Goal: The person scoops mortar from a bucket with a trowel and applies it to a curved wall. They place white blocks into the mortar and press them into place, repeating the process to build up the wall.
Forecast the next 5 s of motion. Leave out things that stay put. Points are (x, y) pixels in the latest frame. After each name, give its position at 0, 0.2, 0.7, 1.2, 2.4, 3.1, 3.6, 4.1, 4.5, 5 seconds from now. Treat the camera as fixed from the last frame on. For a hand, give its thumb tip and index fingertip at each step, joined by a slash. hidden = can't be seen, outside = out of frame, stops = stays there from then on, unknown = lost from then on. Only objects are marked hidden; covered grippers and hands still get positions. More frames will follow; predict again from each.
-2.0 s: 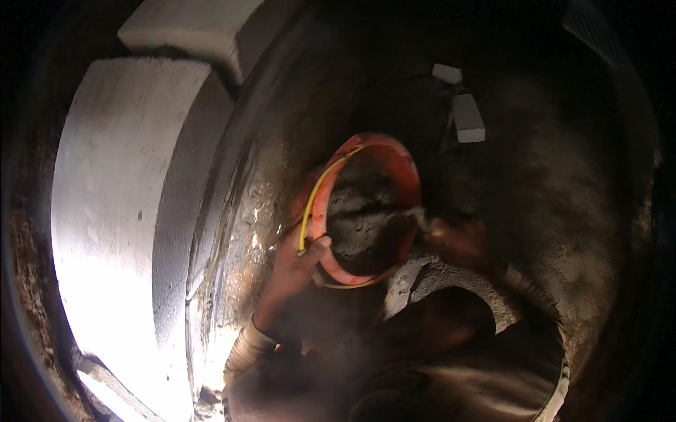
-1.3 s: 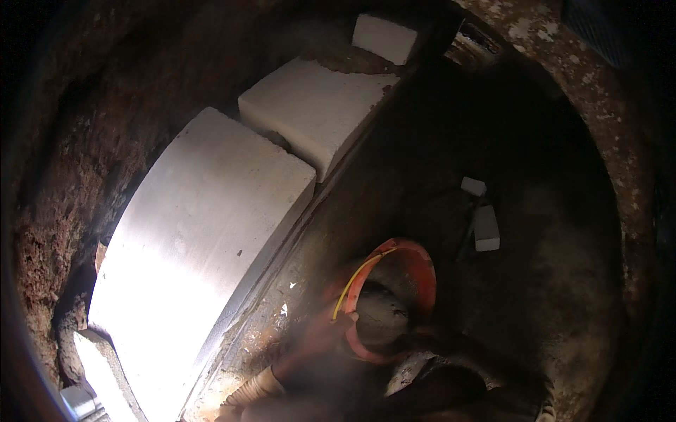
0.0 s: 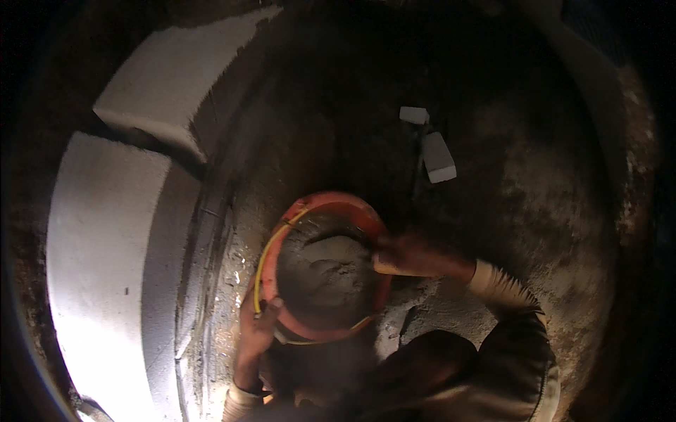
orange mortar bucket with yellow handle: (324, 268) (316, 267) (311, 268) (313, 261) (313, 270) stops
white wedge-shaped block: (414, 114) (414, 114) (409, 113) (433, 94) (135, 18) (143, 3) (144, 5) (132, 7) outside outside
left hand: (276, 301)/(269, 277) (260, 308)/(251, 284) (255, 304)/(241, 289) (259, 298)/(249, 286) (269, 289)/(263, 273) (265, 290)/(261, 274) (263, 293)/(259, 275) (264, 291)/(259, 273) (267, 292)/(259, 271) (266, 288)/(258, 264)
right hand: (377, 261)/(381, 248) (413, 158)/(422, 141) (418, 124)/(428, 106) (438, 102)/(455, 98) (165, 4)/(121, 6) (153, 18)/(130, 8) (156, 22)/(133, 12) (152, 23)/(125, 6) (224, 70)/(190, 19) (379, 280)/(375, 263)

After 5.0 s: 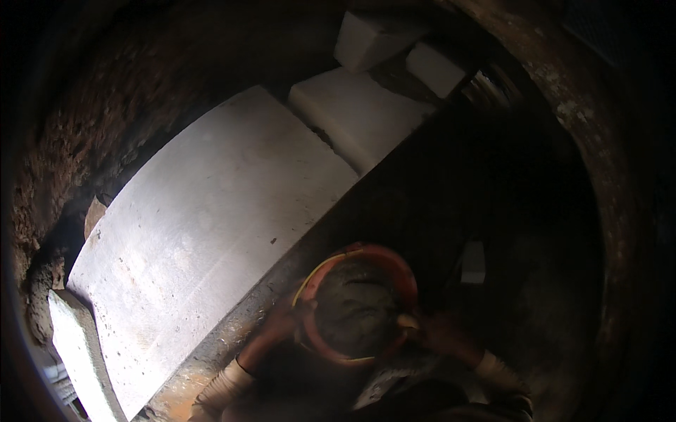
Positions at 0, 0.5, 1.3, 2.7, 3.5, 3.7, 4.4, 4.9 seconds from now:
orange mortar bucket with yellow handle: (357, 304) (357, 301) (366, 307) (370, 316) (365, 311) (366, 311) (373, 312) (362, 306)
trowel with wooden handle: (395, 315) (396, 316) (379, 329) (407, 335) (388, 340) (407, 324) (384, 343) (456, 308)
left hand: (313, 303)/(311, 283) (304, 303)/(304, 286) (346, 327)/(345, 310) (344, 327)/(346, 306) (342, 325)/(344, 298) (343, 327)/(345, 299) (340, 326)/(343, 299) (317, 313)/(319, 291)
right hand: (406, 332)/(406, 320) (403, 329)/(404, 321) (394, 340)/(387, 329) (421, 366)/(420, 349) (403, 354)/(399, 348) (426, 348)/(430, 333) (393, 358)/(388, 353) (471, 323)/(454, 316)

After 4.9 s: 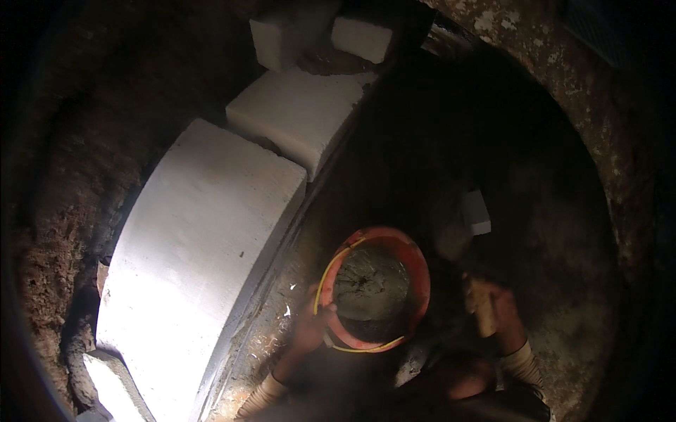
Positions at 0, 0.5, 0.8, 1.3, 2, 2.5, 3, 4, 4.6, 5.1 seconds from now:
trowel with wooden handle: (465, 269) (426, 55) (464, 73) (429, 263) (402, 318) (505, 134) (468, 173) (399, 319) (514, 165) (480, 139)
left hand: (332, 306)/(330, 285) (336, 306)/(333, 285) (335, 306)/(331, 284) (344, 313)/(340, 286) (329, 312)/(327, 291) (330, 309)/(326, 288) (332, 310)/(324, 288) stops
right hand: (484, 281)/(466, 277) (435, 60)/(430, 43) (473, 78)/(456, 75) (456, 301)/(452, 280) (439, 330)/(429, 321) (496, 125)/(488, 123) (466, 210)/(464, 200) (418, 320)/(408, 319) (519, 166)/(505, 156) (476, 146)/(462, 137)

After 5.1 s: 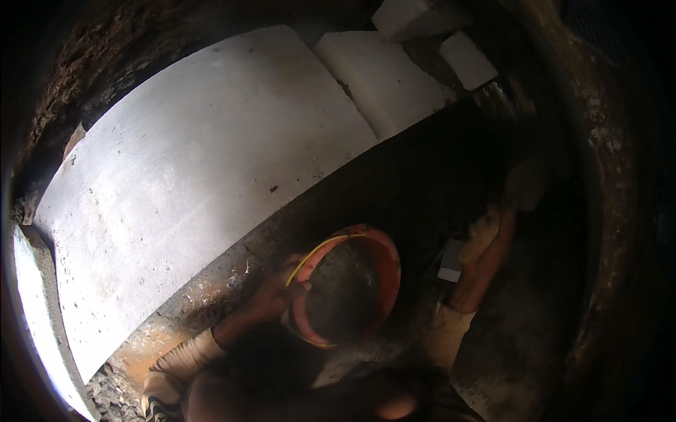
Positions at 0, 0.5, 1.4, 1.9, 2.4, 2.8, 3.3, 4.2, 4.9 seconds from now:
trowel with wooden handle: (507, 206) (416, 287) (374, 310) (502, 203) (481, 213) (493, 133) (509, 96) (498, 128) (470, 157)
left hand: (306, 288)/(309, 265) (312, 291)/(315, 269) (300, 281)/(305, 262) (306, 282)/(308, 264) (301, 276)/(306, 257) (298, 277)/(301, 257) (297, 279)/(301, 261) (296, 279)/(297, 259) (281, 275)/(283, 260)
right hand: (501, 209)/(493, 195) (429, 319)/(433, 304) (398, 344)/(384, 338) (502, 194)/(505, 185) (478, 226)/(469, 218) (502, 139)/(488, 132) (519, 96)/(511, 93) (514, 134)/(493, 128) (470, 167)/(461, 166)

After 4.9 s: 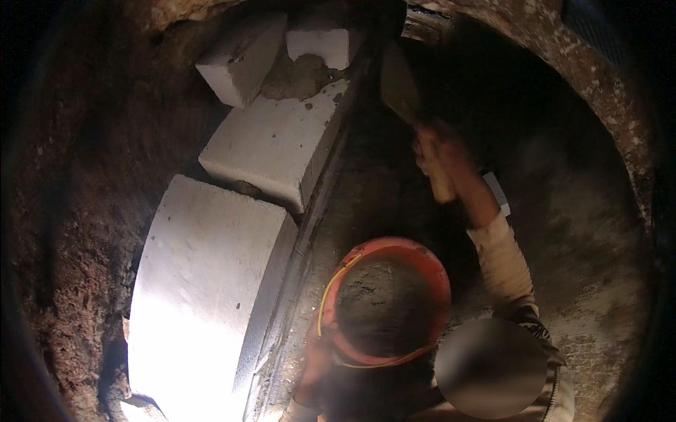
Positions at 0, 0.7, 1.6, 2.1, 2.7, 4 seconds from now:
orange mortar bucket with yellow handle: (387, 302) (385, 301) (389, 300) (391, 300) (393, 302) (399, 308)
trowel with wooden handle: (412, 116) (467, 145) (402, 75) (435, 238) (411, 294) (446, 307)
left hand: (335, 325)/(333, 311) (330, 324)/(330, 317) (340, 322)/(336, 305) (346, 322)/(345, 308) (362, 327)/(360, 309) (373, 333)/(366, 305)
right hand: (418, 125)/(413, 129) (484, 145)/(462, 135) (413, 67)/(397, 76) (469, 267)/(463, 252) (433, 303)/(426, 290) (468, 315)/(463, 305)

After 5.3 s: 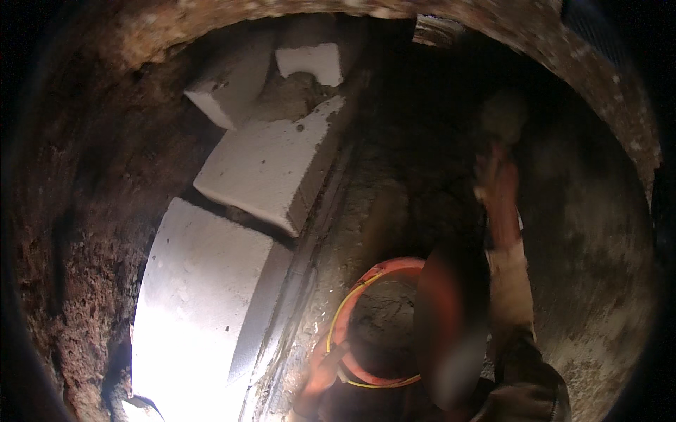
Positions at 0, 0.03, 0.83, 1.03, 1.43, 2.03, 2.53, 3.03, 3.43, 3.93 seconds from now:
orange mortar bucket with yellow handle: (393, 322) (392, 322) (391, 322) (396, 321) (392, 323) (386, 325) (392, 325) (394, 322) (398, 327) (409, 322)
trowel with wooden handle: (499, 137) (498, 133) (433, 108) (436, 69) (405, 37) (418, 82) (410, 28) (378, 119) (445, 290) (421, 331)
left hand: (344, 346)/(343, 330) (346, 345)/(345, 329) (349, 345)/(348, 328) (358, 341)/(357, 322) (356, 343)/(353, 321) (351, 342)/(350, 320) (356, 341)/(354, 321) (349, 343)/(348, 322) (347, 345)/(345, 327) (379, 343)/(376, 334)
right hand: (474, 160)/(480, 149) (463, 149)/(476, 135) (441, 113)/(435, 112) (437, 81)/(435, 76) (406, 33)/(403, 39) (438, 75)/(420, 91) (406, 21)/(400, 21) (393, 133)/(399, 128) (469, 334)/(470, 306) (437, 353)/(437, 351)

